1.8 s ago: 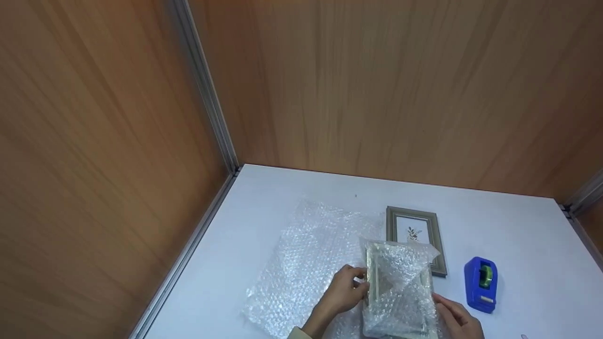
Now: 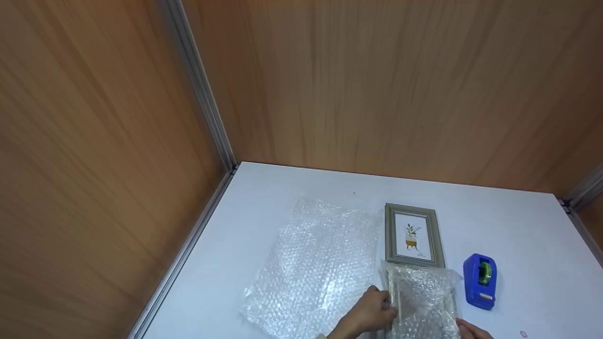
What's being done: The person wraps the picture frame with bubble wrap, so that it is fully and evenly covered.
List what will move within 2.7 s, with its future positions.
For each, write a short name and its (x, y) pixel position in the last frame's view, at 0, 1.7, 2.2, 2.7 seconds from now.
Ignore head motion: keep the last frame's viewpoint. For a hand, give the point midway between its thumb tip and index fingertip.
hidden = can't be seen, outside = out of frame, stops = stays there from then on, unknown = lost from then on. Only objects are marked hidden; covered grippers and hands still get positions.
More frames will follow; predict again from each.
left hand: (394, 309) (382, 273) (383, 251) (390, 248)

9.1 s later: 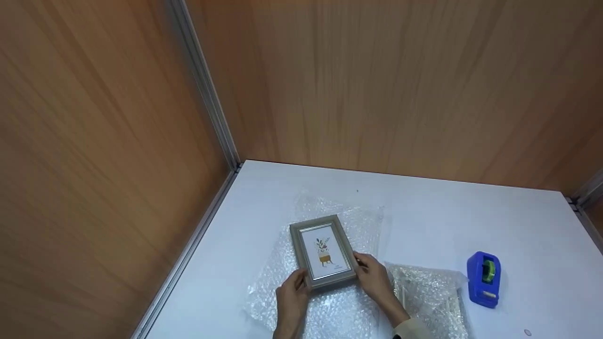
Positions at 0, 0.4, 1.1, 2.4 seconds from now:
right hand: (350, 258) (349, 260) (350, 260) (373, 231)

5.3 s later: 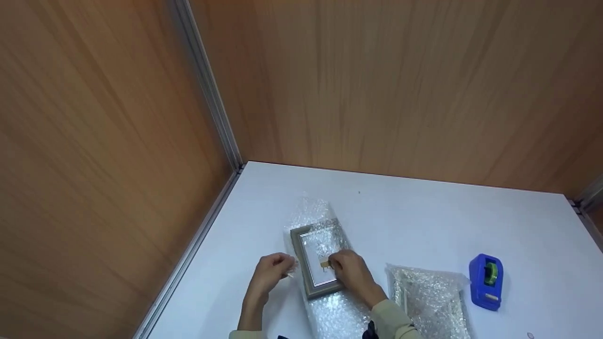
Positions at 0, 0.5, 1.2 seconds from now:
left hand: (290, 260) (314, 259) (324, 265)

